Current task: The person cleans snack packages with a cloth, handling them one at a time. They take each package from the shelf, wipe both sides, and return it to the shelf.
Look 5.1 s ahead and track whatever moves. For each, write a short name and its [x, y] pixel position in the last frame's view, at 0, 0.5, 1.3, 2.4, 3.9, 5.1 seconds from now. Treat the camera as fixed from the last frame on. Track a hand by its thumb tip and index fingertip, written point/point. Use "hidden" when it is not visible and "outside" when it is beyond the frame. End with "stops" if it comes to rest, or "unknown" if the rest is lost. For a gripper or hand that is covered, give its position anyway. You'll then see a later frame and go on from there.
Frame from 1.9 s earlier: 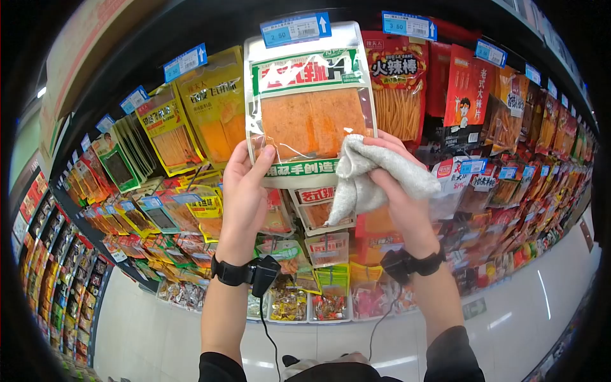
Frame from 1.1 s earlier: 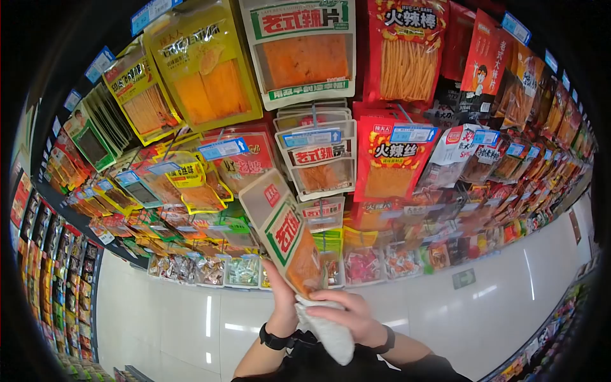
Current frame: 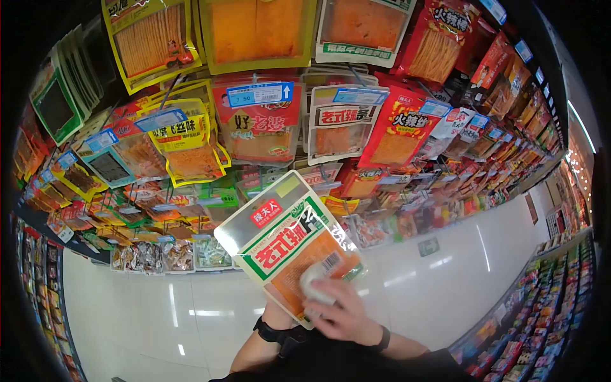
white and green snack package: [286, 247] hidden hidden hidden hidden [348, 216]
white cleaning cloth: [318, 285] [371, 278] [397, 212] [333, 208] [376, 248] [407, 225]
right hand: [316, 312]/[310, 299] [383, 293]/[379, 286] [398, 238]/[396, 235] [352, 228]/[343, 223] [382, 275]/[377, 270] [401, 230]/[395, 222]

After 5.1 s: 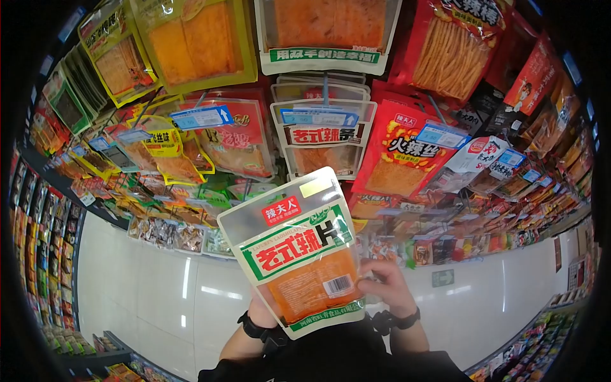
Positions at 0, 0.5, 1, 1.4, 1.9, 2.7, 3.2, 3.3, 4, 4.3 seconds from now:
white and green snack package: [298, 255] [303, 249] [282, 224] [259, 179] [281, 47] outside outside outside outside outside
white cleaning cloth: [368, 283] [378, 278] [400, 249] [434, 194] [485, 22] outside outside outside outside [504, 69]
right hand: [358, 286]/[356, 274] [364, 282]/[364, 274] [316, 306]/[313, 300] [373, 280]/[375, 271] [459, 3]/outside unknown

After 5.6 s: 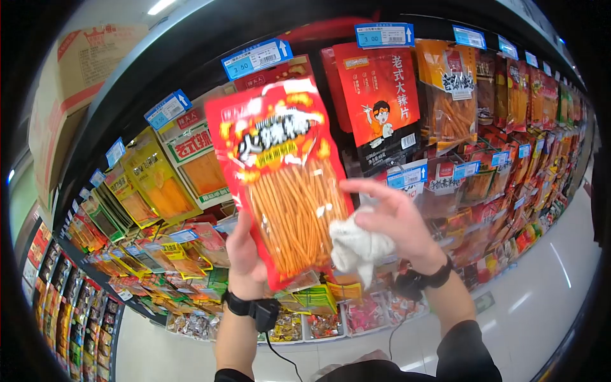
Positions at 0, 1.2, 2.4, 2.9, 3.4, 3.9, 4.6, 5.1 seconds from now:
white cleaning cloth: [357, 244] [323, 366] [388, 314] [333, 306] [332, 306] [330, 288] [318, 291] [343, 283]
red spicy stick package: [283, 181] [286, 339] [364, 308] [311, 308] [309, 304] [314, 309] [310, 320] [327, 320]
left hand: [240, 209]/[281, 189] [284, 352]/[312, 338] [347, 328]/[373, 316] [303, 319]/[331, 313] [299, 316]/[326, 312] [326, 341]/[337, 322] [336, 349]/[339, 328] [343, 349]/[349, 332]
right hand: [358, 223]/[343, 188] outside/[310, 374] [391, 337]/[378, 326] [342, 325]/[327, 314] [339, 325]/[325, 316] [334, 307]/[324, 294] [314, 315]/[298, 305] [339, 302]/[327, 290]

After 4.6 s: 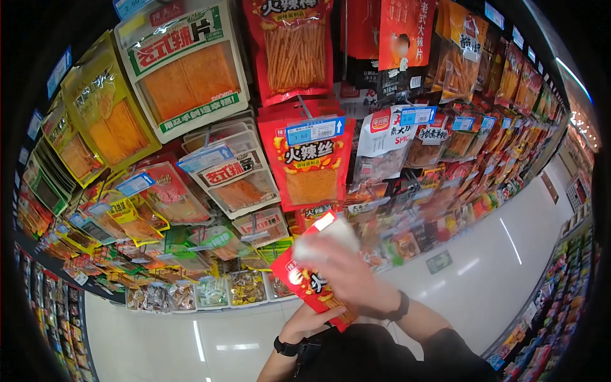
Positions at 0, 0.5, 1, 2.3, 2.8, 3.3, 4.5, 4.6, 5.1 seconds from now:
white cleaning cloth: [329, 241] [356, 229] [327, 270] [323, 296] [328, 297] [355, 277] [328, 283] [339, 264] [306, 307]
red spicy stick package: [315, 280] [331, 278] [312, 261] [296, 254] [278, 255] [321, 269] [279, 246] [276, 246] [275, 234]
left hand: [341, 311]/[339, 286] [348, 310]/[349, 289] [329, 309]/[328, 283] [291, 275]/[299, 263] [272, 277]/[278, 260] [317, 287]/[304, 258] [275, 274]/[294, 257] [278, 277]/[296, 260] [272, 270]/[293, 254]
right hand: [325, 273]/[307, 262] [351, 253]/[338, 239] [338, 289]/[320, 280] [337, 319]/[316, 318] [346, 305]/[334, 301] [358, 285]/[352, 271] [339, 300]/[326, 291] [346, 287]/[338, 276] [324, 318]/[307, 313]

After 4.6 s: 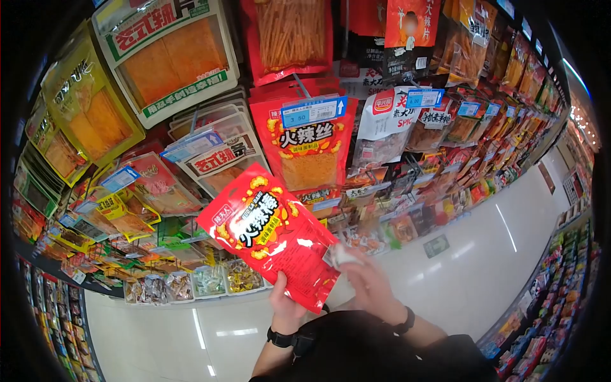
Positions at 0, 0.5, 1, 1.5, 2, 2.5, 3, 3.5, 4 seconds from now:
white cleaning cloth: [341, 256] [307, 303] [315, 285] [306, 295] [312, 275] [327, 242] [350, 214] [353, 262] [419, 234]
red spicy stick package: [273, 238] [272, 225] [286, 229] [296, 232] [310, 235] [324, 244] [326, 252] [290, 237] [301, 238]
left hand: [276, 271]/[294, 251] [269, 264]/[291, 246] [271, 273]/[302, 251] [262, 268]/[301, 248] [330, 303]/[328, 274] [338, 298]/[339, 276] [336, 306]/[339, 279] [311, 296]/[310, 262] [310, 288]/[305, 255]
right hand: [348, 280]/[340, 269] [326, 314]/[309, 310] [326, 302]/[311, 297] [312, 314]/[298, 310] [320, 294]/[306, 290] [337, 267]/[322, 263] [350, 246]/[336, 237] [357, 290]/[345, 283] [421, 260]/[416, 253]

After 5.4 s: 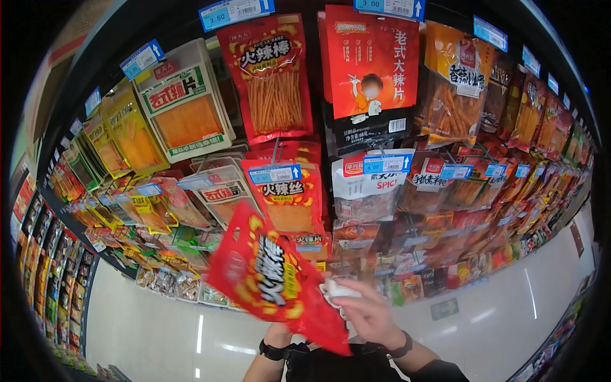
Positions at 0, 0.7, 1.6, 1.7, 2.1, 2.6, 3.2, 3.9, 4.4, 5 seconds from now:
white cleaning cloth: [338, 294] [325, 166] [208, 80] [212, 77] [219, 74] [227, 130] [409, 106] [426, 126] [412, 130] [460, 150]
red spicy stick package: [282, 282] [231, 142] [244, 105] [243, 102] [243, 102] [246, 88] [267, 84] [293, 72] stops
red and black cartoon snack package: [370, 81] [370, 81] [370, 81] [370, 81] [370, 81] [370, 81] [370, 81] [370, 81] [371, 74] [401, 84]
left hand: [295, 291]/[309, 265] [244, 197]/[228, 187] [246, 143]/[232, 135] [245, 140]/[231, 131] [244, 134]/[233, 126] [247, 140]/[234, 128] [264, 121]/[234, 103] [255, 127]/[230, 106] [362, 115]/[347, 99] [378, 128]/[371, 109]
right hand: [348, 306]/[334, 300] [349, 189]/[330, 160] [197, 63]/[223, 8] [198, 61]/[230, 3] [207, 58]/[242, 2] [223, 124]/[242, 55] [418, 95]/[416, 67] [438, 121]/[430, 89] [421, 121]/[416, 93] [475, 144]/[449, 101]

